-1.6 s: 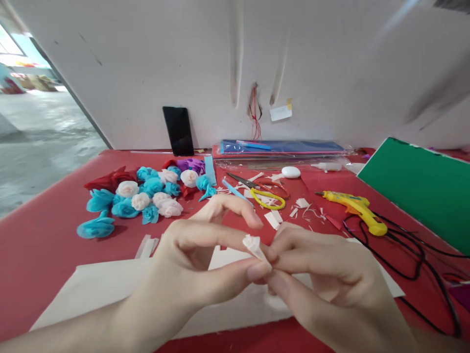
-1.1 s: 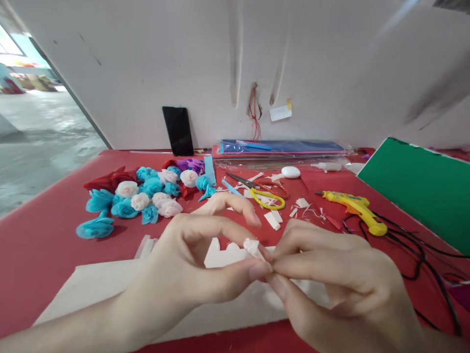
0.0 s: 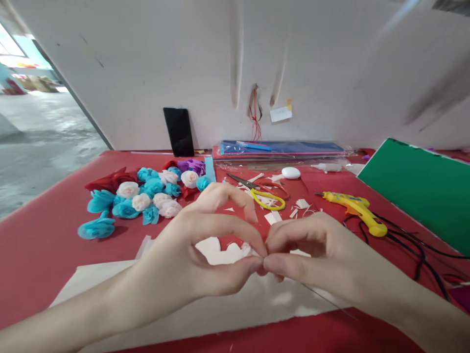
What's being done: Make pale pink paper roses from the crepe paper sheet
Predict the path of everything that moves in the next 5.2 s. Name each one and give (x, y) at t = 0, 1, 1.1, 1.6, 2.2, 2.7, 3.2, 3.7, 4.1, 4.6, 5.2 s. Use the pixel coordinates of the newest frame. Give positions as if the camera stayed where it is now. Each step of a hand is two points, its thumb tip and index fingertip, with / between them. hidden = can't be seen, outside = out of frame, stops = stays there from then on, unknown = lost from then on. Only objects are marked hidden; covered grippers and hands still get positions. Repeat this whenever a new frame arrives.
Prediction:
pale pink paper rosebud on wire stem: (253, 255) (251, 271) (251, 278) (257, 232) (253, 250) (250, 249) (250, 250) (249, 250) (248, 249) (244, 265) (245, 273)
pale pink crepe paper sheet: (224, 306) (224, 306) (224, 306) (224, 306) (224, 306) (224, 306) (224, 306) (224, 306) (224, 306) (224, 306) (230, 282)
left hand: (258, 254)/(267, 265) (243, 271)/(270, 290) (244, 272)/(268, 295) (237, 221)/(247, 222) (234, 241)/(236, 251) (231, 239)/(234, 248) (230, 240)/(235, 251) (231, 242)/(238, 250) (231, 243)/(237, 251) (238, 242)/(235, 238) (235, 242)/(234, 244)
right hand: (254, 263)/(267, 286) (258, 284)/(266, 305) (262, 299)/(264, 309) (259, 246)/(265, 260) (260, 247)/(252, 249) (261, 246)/(253, 248) (260, 247)/(252, 248) (261, 248)/(253, 248) (260, 248)/(253, 249) (255, 254)/(246, 262) (256, 267)/(250, 269)

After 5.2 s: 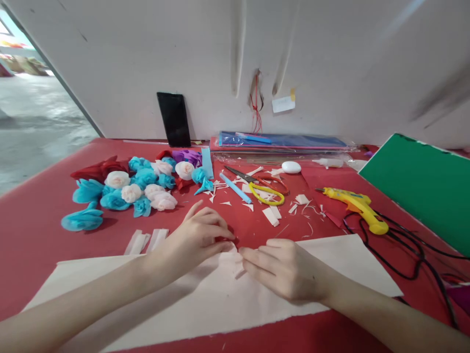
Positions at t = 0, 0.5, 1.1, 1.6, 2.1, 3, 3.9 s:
pale pink crepe paper petal: hidden hidden (232, 247) (231, 242) (232, 240) (226, 232) (229, 240)
left hand: (231, 239)/(230, 240) (234, 243)/(227, 246) (233, 243)/(236, 234) (233, 236)/(229, 237) (234, 227)/(231, 234) (230, 226)/(229, 225) (231, 231)/(230, 229)
right hand: (253, 267)/(245, 267) (253, 267)/(245, 266) (253, 265)/(245, 266) (253, 264)/(247, 269) (250, 262)/(243, 266) (249, 258)/(241, 264) (251, 268)/(242, 267)

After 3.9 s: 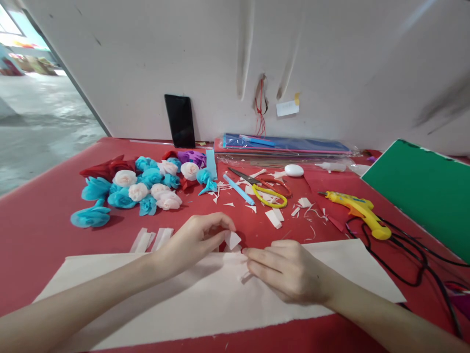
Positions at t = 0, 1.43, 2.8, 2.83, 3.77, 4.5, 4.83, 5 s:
pale pink paper rosebud on wire stem: (246, 277) (241, 281) (243, 282) (243, 282) (243, 275) (243, 253) (243, 252) (245, 249)
pale pink crepe paper petal: (234, 240) (234, 240) (232, 238) (232, 238) (234, 242) (223, 225) (218, 217) (216, 214)
pale pink crepe paper sheet: (220, 293) (219, 292) (221, 296) (221, 296) (220, 296) (219, 286) (220, 286) (218, 282)
right hand: (257, 268)/(247, 267) (253, 271)/(244, 275) (256, 277)/(249, 274) (256, 279)/(248, 275) (257, 268)/(249, 272) (253, 250)/(246, 258) (250, 249)/(246, 256) (251, 246)/(246, 255)

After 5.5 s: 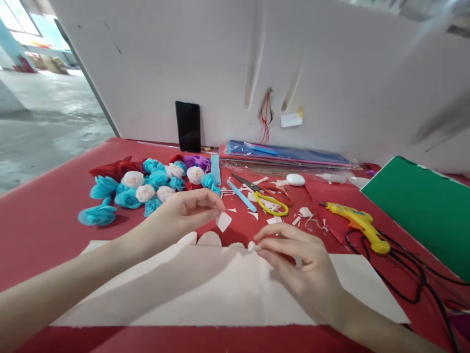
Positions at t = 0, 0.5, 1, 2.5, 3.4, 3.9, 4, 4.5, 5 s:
pale pink paper rosebud on wire stem: (253, 246) (310, 254) (343, 267) (286, 251) (308, 243) (275, 251) (273, 245) (265, 242) (267, 231)
pale pink crepe paper petal: (224, 222) (269, 211) (281, 237) (275, 297) (266, 228) (273, 232) (277, 233) (264, 230) (264, 224)
left hand: (223, 209)/(222, 212) (261, 204)/(261, 200) (277, 227)/(279, 228) (288, 265)/(302, 278) (277, 228)/(293, 179) (274, 230)/(272, 246) (274, 231)/(275, 249) (257, 216)/(263, 252) (259, 238)/(274, 227)
right hand: (261, 246)/(254, 256) (295, 249)/(284, 252) (308, 255)/(302, 253) (281, 287)/(276, 298) (296, 236)/(281, 243) (283, 245)/(271, 252) (279, 241)/(269, 250) (272, 239)/(262, 246) (269, 233)/(259, 247)

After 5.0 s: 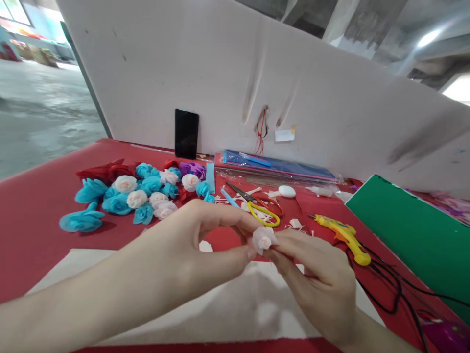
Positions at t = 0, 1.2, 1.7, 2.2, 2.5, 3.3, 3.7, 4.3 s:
pale pink paper rosebud on wire stem: (264, 243) (250, 254) (250, 254) (273, 246) (270, 249) (270, 251) (259, 263) (261, 270)
pale pink crepe paper petal: (262, 236) (252, 248) (253, 250) (272, 242) (275, 249) (278, 252) (267, 262) (265, 266)
left hand: (258, 250)/(271, 239) (259, 256)/(255, 269) (262, 254)/(260, 270) unknown
right hand: (266, 245)/(258, 258) (253, 269)/(261, 296) (257, 277)/(259, 312) (271, 265)/(282, 305) (275, 271)/(280, 314) (257, 277)/(254, 300) (253, 283)/(250, 308) (253, 291)/(256, 310)

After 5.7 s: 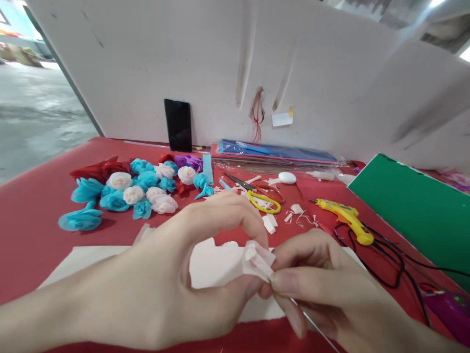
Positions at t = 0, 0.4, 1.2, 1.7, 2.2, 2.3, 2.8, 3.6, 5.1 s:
pale pink paper rosebud on wire stem: (256, 260) (257, 262) (258, 255) (263, 245) (264, 246) (264, 246) (259, 252) (251, 249) (246, 257)
pale pink crepe paper petal: (263, 260) (262, 262) (264, 246) (269, 248) (269, 246) (269, 247) (267, 248) (259, 247) (254, 257)
left hand: (248, 273)/(261, 267) (254, 273)/(254, 268) (232, 253)/(273, 225) (254, 236)/(265, 221) (273, 247)/(277, 224) (273, 249)/(277, 227) (262, 255)/(277, 238) (264, 245)/(268, 224) (254, 247)/(270, 254)
right hand: (270, 288)/(276, 306) (257, 289)/(263, 326) (260, 268)/(264, 307) (265, 270)/(271, 299) (260, 272)/(258, 302) (258, 272)/(254, 300) (258, 262)/(254, 298) (240, 293)/(250, 304) (246, 278)/(260, 327)

